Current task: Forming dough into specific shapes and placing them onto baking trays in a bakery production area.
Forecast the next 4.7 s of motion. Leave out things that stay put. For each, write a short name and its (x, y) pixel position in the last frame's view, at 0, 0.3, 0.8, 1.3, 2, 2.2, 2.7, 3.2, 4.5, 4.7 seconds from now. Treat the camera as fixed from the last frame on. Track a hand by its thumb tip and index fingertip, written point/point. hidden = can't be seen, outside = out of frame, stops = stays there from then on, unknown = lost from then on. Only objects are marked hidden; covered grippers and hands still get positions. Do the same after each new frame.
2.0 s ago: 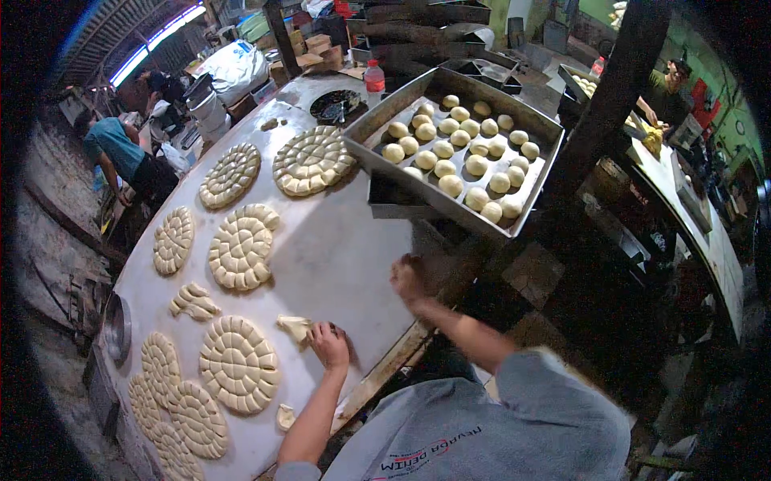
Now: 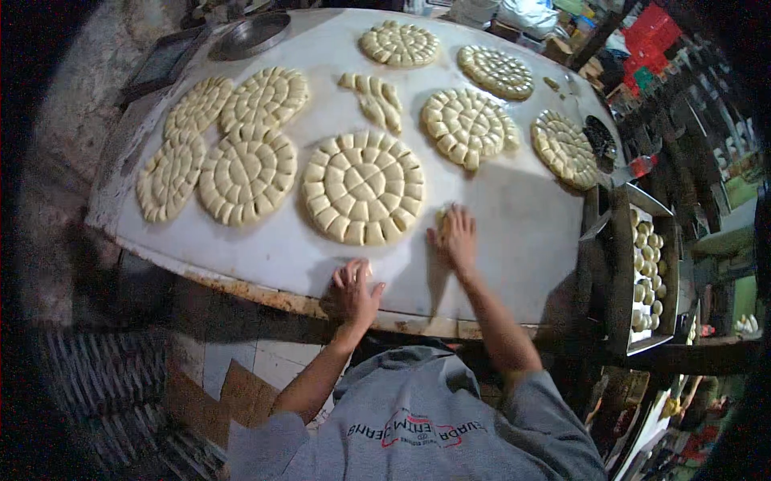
small dough piece: (445, 225) (518, 257) hidden hidden hidden hidden hidden hidden hidden hidden
small dough piece: (364, 271) (443, 271) hidden hidden hidden hidden hidden (611, 268) hidden hidden
left hand: (367, 277)/(362, 264) (437, 283)/(434, 271) (473, 259)/(468, 257) (468, 258)/(464, 258) (453, 280)/(450, 279) (484, 247)/(480, 247) (451, 248)/(450, 245) (584, 261)/(588, 241) (475, 260)/(469, 258) (411, 169)/(407, 172)
right hand: (443, 222)/(453, 210) (506, 262)/(508, 256) (502, 249)/(509, 246) (508, 250)/(512, 250) (518, 288)/(523, 285) (538, 275)/(542, 277) (521, 286)/(531, 283) (497, 321)/(496, 307) (662, 143)/(666, 143) (552, 197)/(550, 192)

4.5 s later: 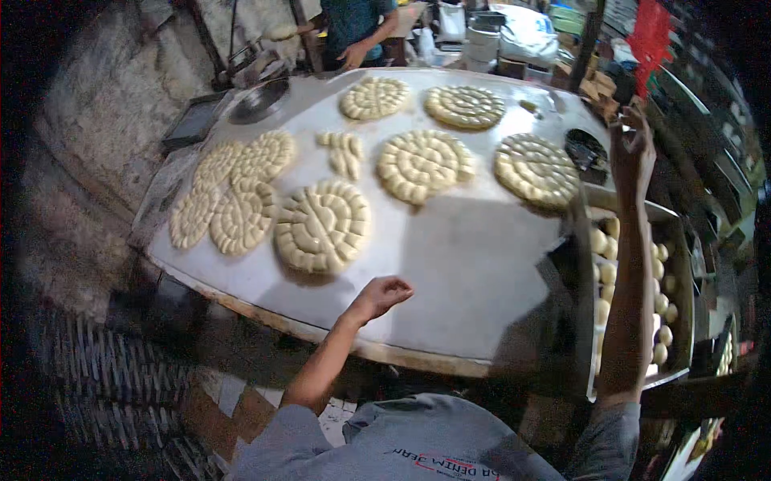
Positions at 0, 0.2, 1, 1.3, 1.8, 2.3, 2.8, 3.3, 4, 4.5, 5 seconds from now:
strip of joined dough pieces: (342, 153) (342, 153) (345, 154) (368, 187) (426, 257) (412, 262) (477, 240) (474, 243) (443, 307) (460, 246) (460, 246)
left hand: (410, 291)/(409, 289) (361, 211)/(362, 215) (369, 157)/(374, 164) (394, 200)/(401, 207) (457, 285)/(458, 292) (441, 302)/(440, 299) (468, 172)/(478, 182) (467, 263)/(467, 273) (426, 364)/(421, 370) (400, 405)/(398, 409) (383, 301)/(381, 309)
right hand: (611, 123)/(623, 123) (496, 222)/(497, 218) (455, 324)/(458, 332) (454, 325)/(460, 330) (496, 309)/(483, 306) (434, 299)/(429, 292) (489, 172)/(480, 174) (480, 267)/(475, 271) (435, 371)/(436, 373) (404, 413)/(408, 416) (516, 344)/(503, 339)

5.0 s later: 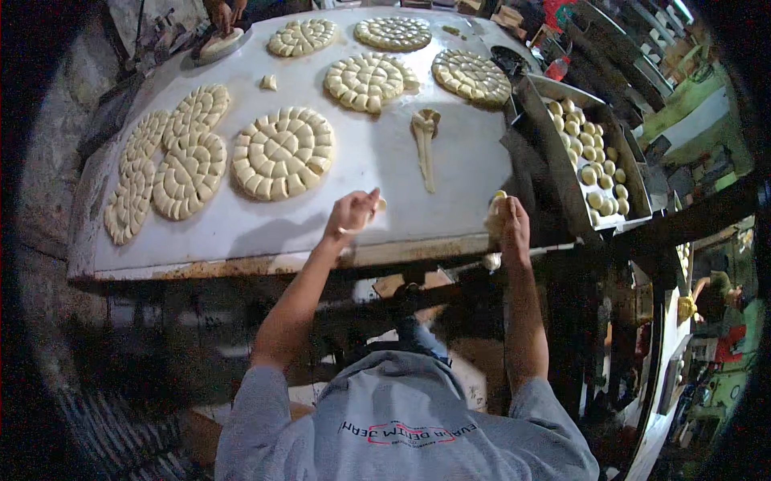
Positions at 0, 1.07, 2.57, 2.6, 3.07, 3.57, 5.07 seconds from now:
small dough piece: (373, 209) (383, 187) hidden hidden hidden (594, 63) hidden
small dough piece: (495, 214) (488, 183) hidden hidden hidden hidden hidden
left hand: (376, 193)/(371, 208) (396, 195)/(389, 188) (384, 187)/(381, 187) (387, 193)/(384, 193) (365, 189)/(359, 185) (595, 68)/(597, 60) (368, 126)/(368, 131)
right hand: (512, 201)/(497, 202) (474, 185)/(481, 187) (453, 180)/(457, 179) (450, 183)/(454, 181) (454, 185)/(462, 183) (468, 229)/(464, 214) (452, 131)/(461, 132)

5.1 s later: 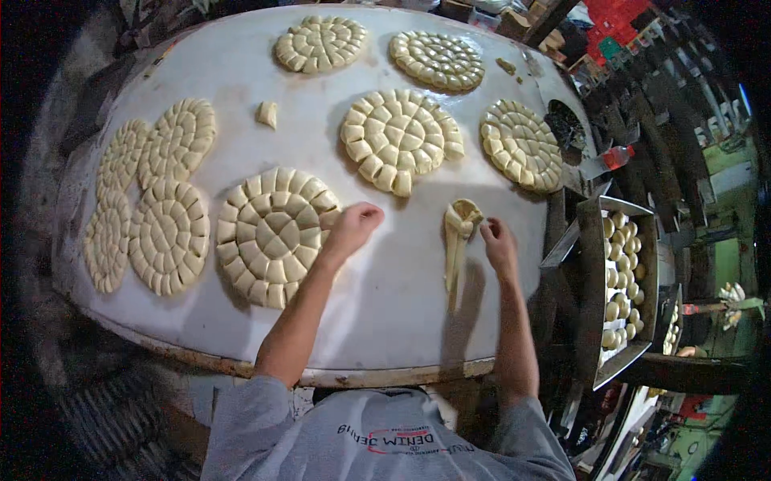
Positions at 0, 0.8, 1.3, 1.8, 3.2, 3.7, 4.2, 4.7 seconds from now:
strip of joined dough pieces: (457, 243) (411, 274) (370, 306) (347, 322) hidden hidden hidden hidden
small dough piece: hidden (471, 224) (461, 222) (461, 239) stops
left hand: (385, 217)/(384, 218) (374, 283)/(363, 270) (352, 301)/(340, 287) (342, 314)/(338, 299) (393, 318)/(388, 318) (400, 344)/(399, 342) (376, 333)/(375, 331) (372, 296)/(367, 280)
right hand: (483, 227)/(491, 223) (474, 215)/(472, 210) (439, 225)/(447, 207) (458, 289)/(454, 287) (421, 309)/(428, 307) (438, 327)/(445, 321) (445, 318)/(450, 314) (434, 319)/(438, 307)

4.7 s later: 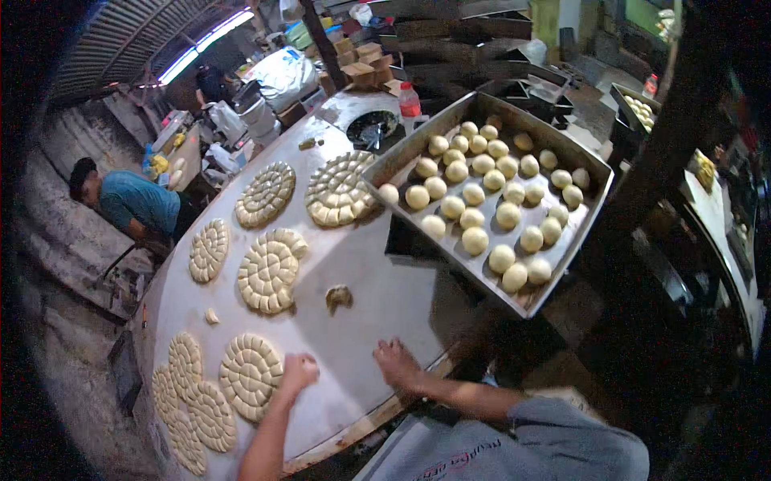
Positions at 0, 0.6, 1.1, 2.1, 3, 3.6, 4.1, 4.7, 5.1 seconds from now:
small dough piece: (212, 316) (212, 316) (212, 316) (294, 358) hidden hidden hidden (401, 300) (516, 227)
small dough piece: (339, 297) (339, 297) (339, 297) (349, 285) hidden hidden hidden hidden hidden
left hand: (317, 372)/(313, 364) (374, 176)/(370, 156) (255, 378)/(257, 377) (315, 362)/(309, 352) (334, 345)/(329, 345) (359, 328)/(357, 329) (336, 351)/(333, 352) (398, 305)/(399, 279) (506, 234)/(500, 219)
right hand: (388, 357)/(384, 347) (515, 312)/(519, 282) (464, 324)/(456, 307) (354, 290)/(356, 281) (404, 282)/(407, 279) (393, 291)/(398, 287) (398, 312)/(399, 311) (401, 355)/(398, 341) (484, 406)/(462, 392)

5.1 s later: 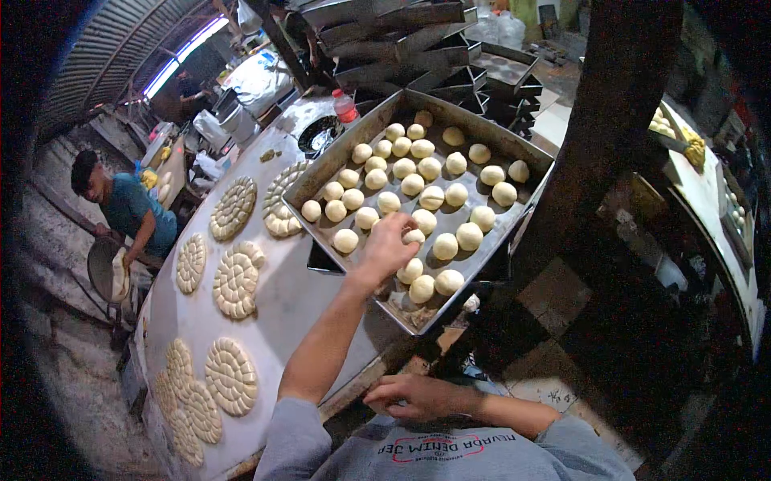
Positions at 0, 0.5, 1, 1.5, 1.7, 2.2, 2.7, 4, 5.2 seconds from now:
round segmented dough disc: (201, 411) (201, 411) (201, 411) (201, 411) (201, 411) (201, 411) (209, 412) (221, 409) hidden
left hand: (416, 242)/(411, 226) (275, 384)/(268, 368) (323, 477)/(320, 472) (287, 474)/(289, 470) (243, 453)/(246, 449) (193, 399)/(193, 398) (201, 393)/(205, 394) (189, 369)/(196, 363) outside
right hand: (388, 413)/(367, 397) (424, 307)/(421, 277) (315, 386)/(315, 382) (336, 374)/(338, 368) (343, 370)/(343, 365) (270, 374)/(276, 369) (203, 373)/(212, 368) (215, 395)/(217, 385) outside

